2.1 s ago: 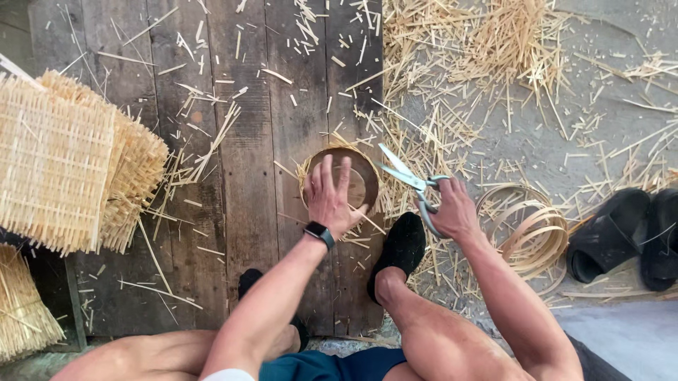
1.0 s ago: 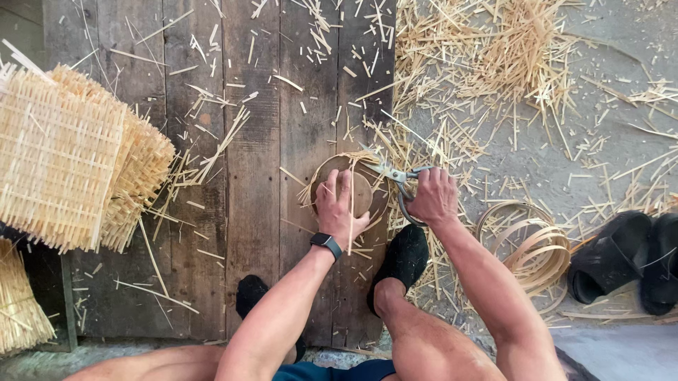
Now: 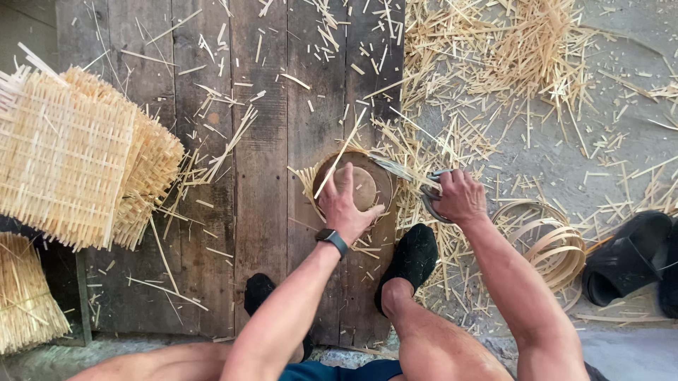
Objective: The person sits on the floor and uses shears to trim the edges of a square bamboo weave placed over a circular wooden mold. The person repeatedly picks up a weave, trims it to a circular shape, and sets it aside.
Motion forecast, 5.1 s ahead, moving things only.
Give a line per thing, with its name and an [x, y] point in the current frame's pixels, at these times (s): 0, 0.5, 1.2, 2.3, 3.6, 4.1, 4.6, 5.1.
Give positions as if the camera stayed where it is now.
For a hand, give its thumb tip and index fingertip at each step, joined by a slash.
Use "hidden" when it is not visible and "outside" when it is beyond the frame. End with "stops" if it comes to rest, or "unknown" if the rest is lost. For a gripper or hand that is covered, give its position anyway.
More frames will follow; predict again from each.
metal shears: [417, 179] [417, 174] [420, 182] [422, 186] [415, 182] [484, 165] stops
round wooden mold: [354, 188] [358, 190] [359, 199] [361, 202] [362, 213] stops
round woven bamboo tray: [352, 187] [356, 188] [359, 197] [360, 202] [362, 213] [367, 206] stops
left hand: [377, 212]/[350, 162] [365, 217]/[372, 170] [372, 224]/[380, 179] [382, 224]/[367, 174] [351, 247]/[387, 209] [359, 162]/[350, 165] [374, 169]/[365, 167] [330, 192]/[324, 196]
right hand: [425, 189]/[444, 179] [425, 185]/[443, 173] [435, 187]/[447, 184] [438, 193]/[447, 185] [431, 186]/[445, 182] [417, 200]/[422, 191] [398, 195]/[402, 196] [403, 217]/[408, 215]

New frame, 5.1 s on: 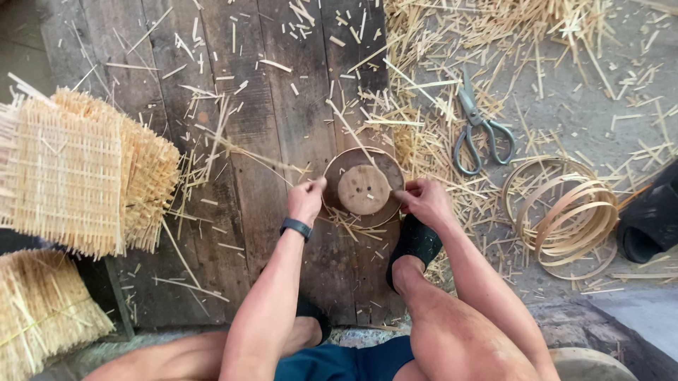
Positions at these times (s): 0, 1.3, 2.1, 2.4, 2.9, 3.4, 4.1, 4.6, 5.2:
round wooden mold: [363, 188] [377, 177] [432, 185] [443, 186] [437, 199] [367, 174] [371, 168] hidden hidden
round woven bamboo tray: [363, 187] [370, 173] [323, 167] [332, 180] outside hidden hidden hidden hidden
square bamboo weave: [66, 180] [66, 180] [66, 180] [66, 180] [66, 180] [66, 180] [77, 186] [365, 179] [355, 176]
left hand: [325, 175]/[321, 180] [350, 195]/[343, 175] [279, 151]/[296, 161] [301, 187]/[304, 187] [352, 118]/[347, 115] [326, 174]/[323, 168] [133, 202]/[113, 198] [347, 218]/[356, 202] [320, 184]/[317, 177]
right hand: [400, 191]/[406, 188] [377, 187]/[392, 171] [463, 204]/[434, 180] [468, 202]/[450, 176] [459, 213]/[443, 192] [392, 188]/[388, 181] [404, 190]/[400, 195] [424, 167]/[418, 165] [399, 177]/[405, 172]

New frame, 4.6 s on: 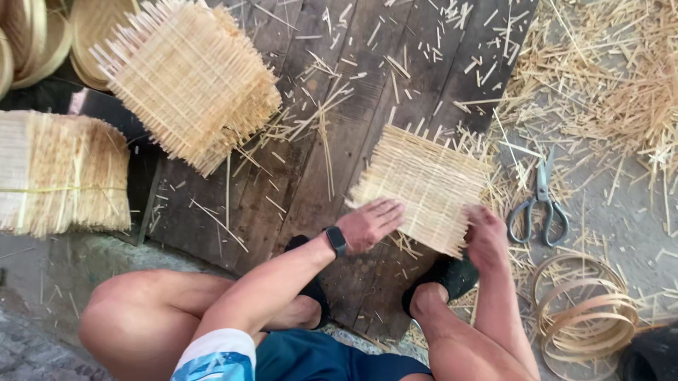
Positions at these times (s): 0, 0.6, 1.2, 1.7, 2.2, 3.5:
square bamboo weave: [424, 190] [405, 187] [411, 198] [415, 200] [412, 197] [412, 193]
left hand: [385, 219]/[402, 208] [366, 179]/[364, 172] [404, 165]/[413, 143] [413, 191]/[417, 149] [411, 186]/[417, 150] [382, 180]/[365, 142]
right hand: [471, 205]/[465, 201] [443, 204]/[449, 202] [453, 196]/[490, 164] [472, 159]/[473, 159] [468, 160]/[470, 162] [467, 209]/[481, 203]

